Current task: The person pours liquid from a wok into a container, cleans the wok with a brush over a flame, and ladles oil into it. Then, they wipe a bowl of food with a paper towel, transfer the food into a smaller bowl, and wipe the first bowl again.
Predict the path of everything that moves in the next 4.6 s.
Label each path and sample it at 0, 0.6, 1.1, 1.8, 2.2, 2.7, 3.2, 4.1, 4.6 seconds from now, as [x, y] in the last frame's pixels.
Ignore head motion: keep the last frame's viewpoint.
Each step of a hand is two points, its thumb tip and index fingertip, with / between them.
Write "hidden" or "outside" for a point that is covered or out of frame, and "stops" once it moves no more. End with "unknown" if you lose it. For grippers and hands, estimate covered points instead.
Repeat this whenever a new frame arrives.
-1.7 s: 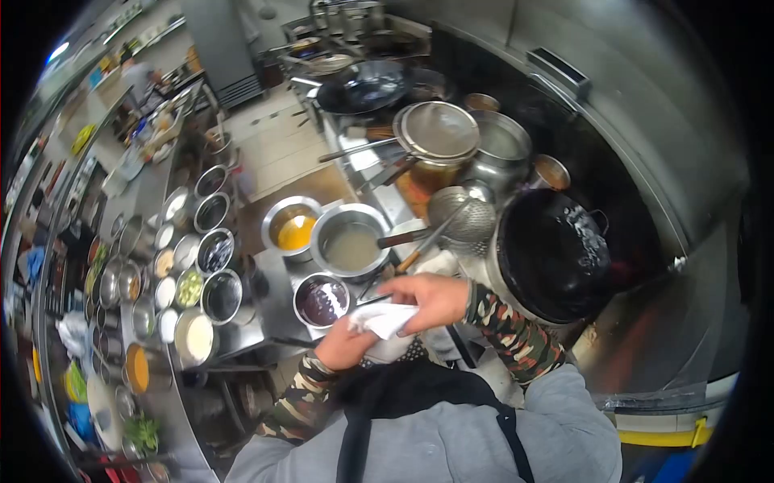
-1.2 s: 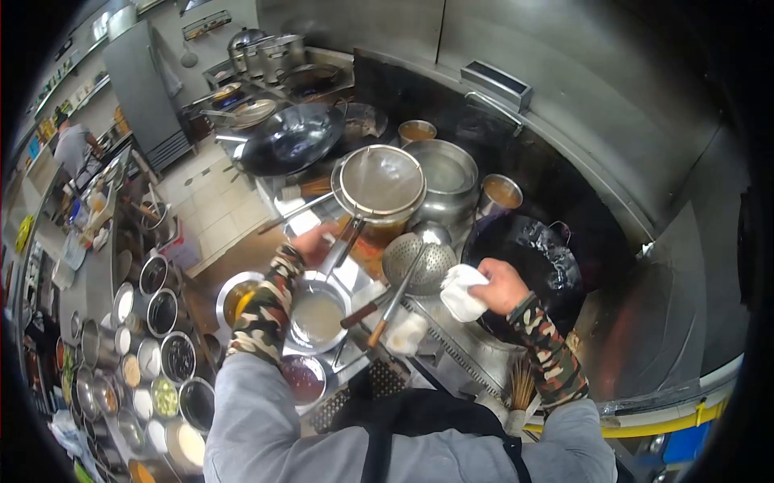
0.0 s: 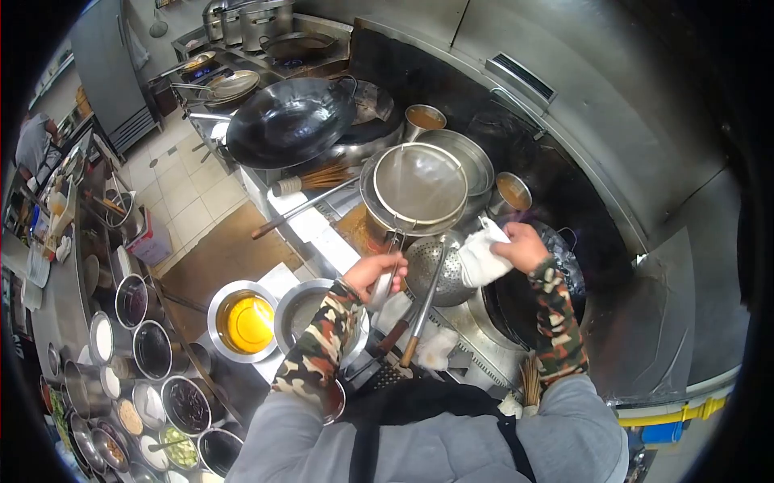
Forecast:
white cloth: [484, 255] [372, 437] outside hidden hidden hidden hidden hidden hidden
stacked fine mesh strainers: [418, 187] [419, 180] [419, 180] [417, 180] [373, 117] [359, 142] [387, 135] [409, 180] [410, 178]
steel ladle with wooden handle: [433, 286] [433, 286] [433, 286] [516, 235] [463, 210] [443, 231] [471, 242] [553, 309] [573, 274]
left hand: [393, 254]/[400, 267] [363, 435]/[362, 424] [300, 478]/[275, 481] [404, 255]/[407, 260] [391, 255]/[383, 253] [379, 282]/[369, 280] [400, 269]/[392, 269] [389, 252]/[400, 265] [421, 259]/[420, 265]
right hand: [493, 244]/[501, 243] [413, 435]/[402, 421] [407, 350]/[402, 356] [508, 328]/[516, 317] [499, 272]/[502, 253] [482, 258]/[491, 268] [525, 279]/[530, 291] [568, 346]/[569, 356] [579, 337]/[579, 320]

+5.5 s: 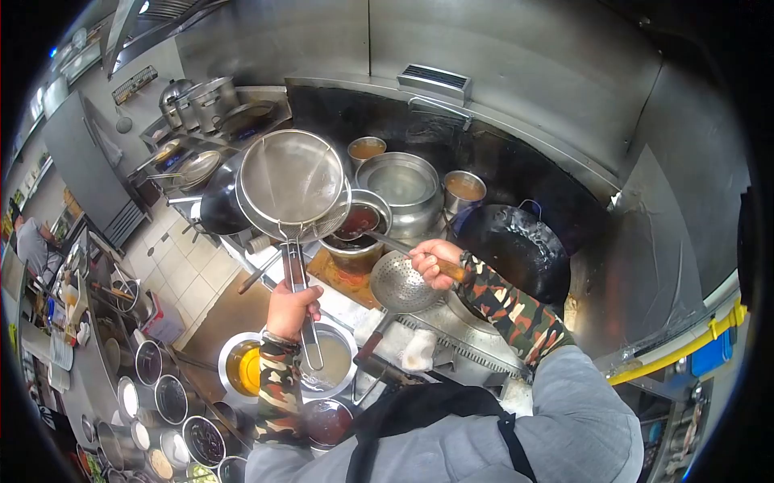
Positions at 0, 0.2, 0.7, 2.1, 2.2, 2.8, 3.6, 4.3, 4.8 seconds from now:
stacked fine mesh strainers: [291, 181] [298, 178] [320, 183] [317, 155] [314, 160] [300, 175] [338, 196] [365, 210] [331, 157]
steel ladle with wooden handle: [386, 240] [398, 240] [445, 246] [403, 229] [387, 232] [388, 241] [455, 254] [539, 269] [425, 224]
left hand: [319, 289]/[309, 283] [324, 288]/[313, 282] [335, 281]/[331, 282] [333, 269]/[329, 259] [329, 275]/[324, 265] [321, 280]/[316, 274] [339, 278]/[341, 276] [344, 272]/[353, 280] [340, 261]/[334, 258]
right hand: [411, 249]/[420, 254] [428, 252]/[431, 257] [484, 270]/[479, 274] [432, 264]/[427, 247] [414, 263]/[409, 251] [415, 248]/[424, 252] [505, 280]/[491, 281] [550, 328]/[553, 306] [461, 274]/[452, 255]

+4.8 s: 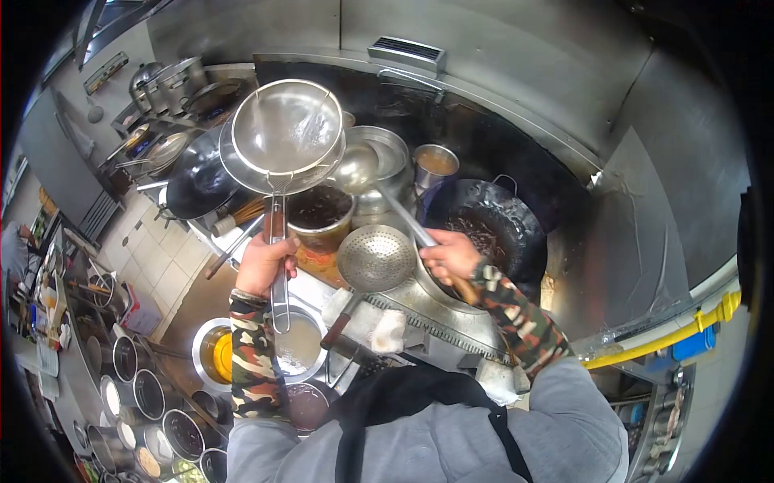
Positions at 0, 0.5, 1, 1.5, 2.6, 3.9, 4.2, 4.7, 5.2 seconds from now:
stacked fine mesh strainers: [285, 132] [267, 148] [285, 140] [312, 174] [262, 123] [276, 155] [313, 183] [327, 188] [260, 124]
steel ladle with wooden handle: [388, 200] [343, 224] [366, 217] [450, 234] [389, 194] [404, 225] [471, 246] [529, 239] [379, 194]
left hand: [296, 242]/[291, 239] [283, 258]/[275, 255] [294, 250]/[288, 247] [310, 254]/[308, 261] [287, 248]/[278, 241] [288, 251]/[285, 252] [309, 253]/[312, 257] [304, 254]/[312, 262] [283, 238]/[276, 239]
right hand: [427, 253]/[418, 233] [357, 229]/[365, 232] [403, 233]/[413, 239] [496, 266]/[490, 269] [425, 243]/[415, 225] [449, 247]/[457, 255] [516, 280]/[500, 278] [537, 301]/[545, 276] [414, 238]/[406, 220]

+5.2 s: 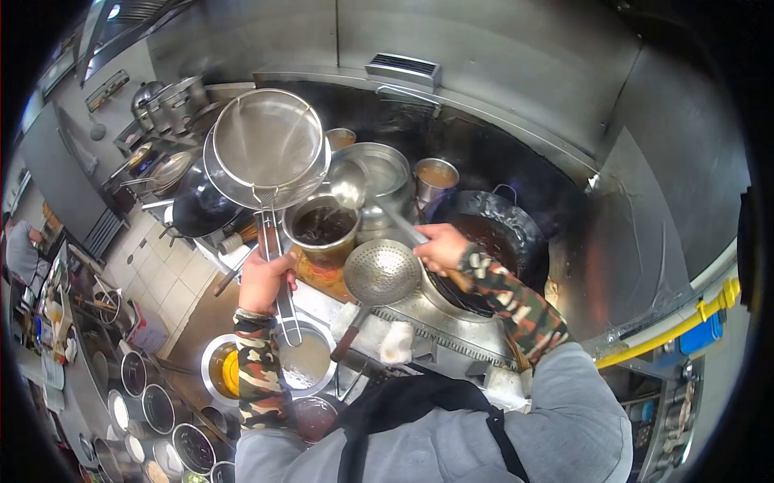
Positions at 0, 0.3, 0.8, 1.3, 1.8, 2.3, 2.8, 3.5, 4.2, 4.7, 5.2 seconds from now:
stacked fine mesh strainers: [267, 144] [257, 149] [262, 160] [283, 159] [325, 201] [322, 195] [255, 161] [229, 218] [249, 181] [289, 172] [302, 158]
steel ladle with wooden handle: [383, 209] [340, 226] [359, 224] [413, 230] [501, 260] [520, 219] [353, 214] [350, 233] [369, 219] [407, 206] [429, 193]
left hand: [293, 253]/[286, 255] [283, 273]/[273, 266] [284, 274]/[276, 270] [300, 265]/[295, 266] [323, 272]/[327, 274] [326, 268]/[326, 271] [302, 264]/[301, 260] [290, 274]/[299, 282] [296, 269]/[294, 271] [294, 247]/[291, 254] unknown
right hand: [419, 250]/[409, 233] [362, 247]/[367, 252] [386, 229]/[396, 232] [450, 241]/[455, 248] [526, 286]/[515, 287] [532, 293]/[540, 261] [389, 239]/[385, 224] [373, 196]/[379, 202] [410, 218]/[405, 225] [443, 224]/[457, 228] unknown

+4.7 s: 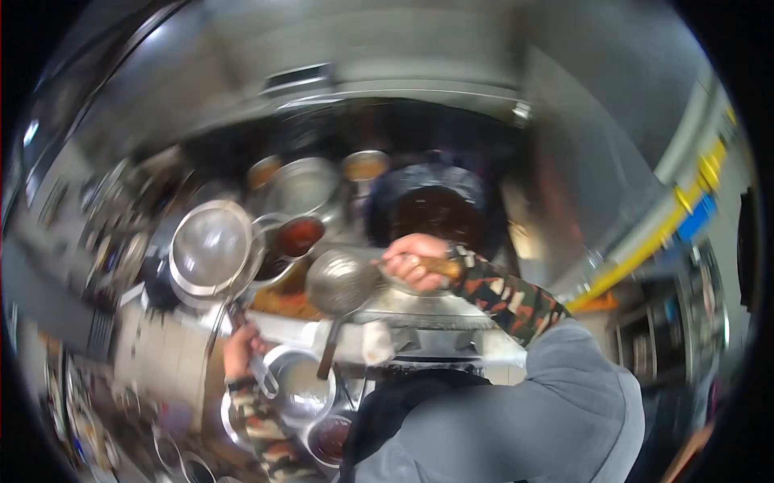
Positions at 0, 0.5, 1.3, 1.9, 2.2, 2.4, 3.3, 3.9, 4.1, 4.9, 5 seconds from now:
stacked fine mesh strainers: [213, 249] [221, 225] [233, 197] [180, 181] [185, 193] [185, 193] [210, 190] [236, 194] stops
steel ladle with wooden handle: [339, 251] [358, 217] [380, 180] [239, 203] [241, 208] [245, 204] [288, 184] [409, 154] [415, 132] [300, 237] [300, 244]

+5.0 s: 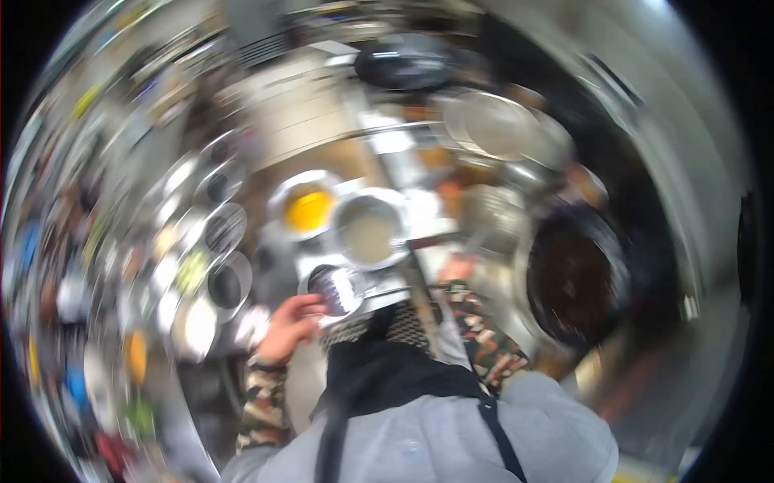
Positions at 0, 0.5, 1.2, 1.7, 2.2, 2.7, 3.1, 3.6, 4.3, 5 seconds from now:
steel ladle with wooden handle: [488, 231] [454, 257] hidden hidden hidden hidden hidden hidden hidden hidden
small steel bowl with white liner: hidden [179, 172] [179, 172] [179, 172] [113, 277] [197, 468] [190, 471] [181, 481] stops
left hand: [318, 319]/[318, 299] [285, 426]/[283, 416] [225, 477]/[227, 473] [225, 470]/[232, 469] outside outside outside outside stops
right hand: [451, 248]/[449, 251] [368, 334]/[371, 321] [201, 219]/[207, 216] [205, 196]/[210, 194] [100, 290]/[103, 288] [179, 459]/[179, 457] [176, 461]/[175, 455] [144, 481]/[135, 481] [159, 471]/[148, 471] [147, 473]/[139, 475]

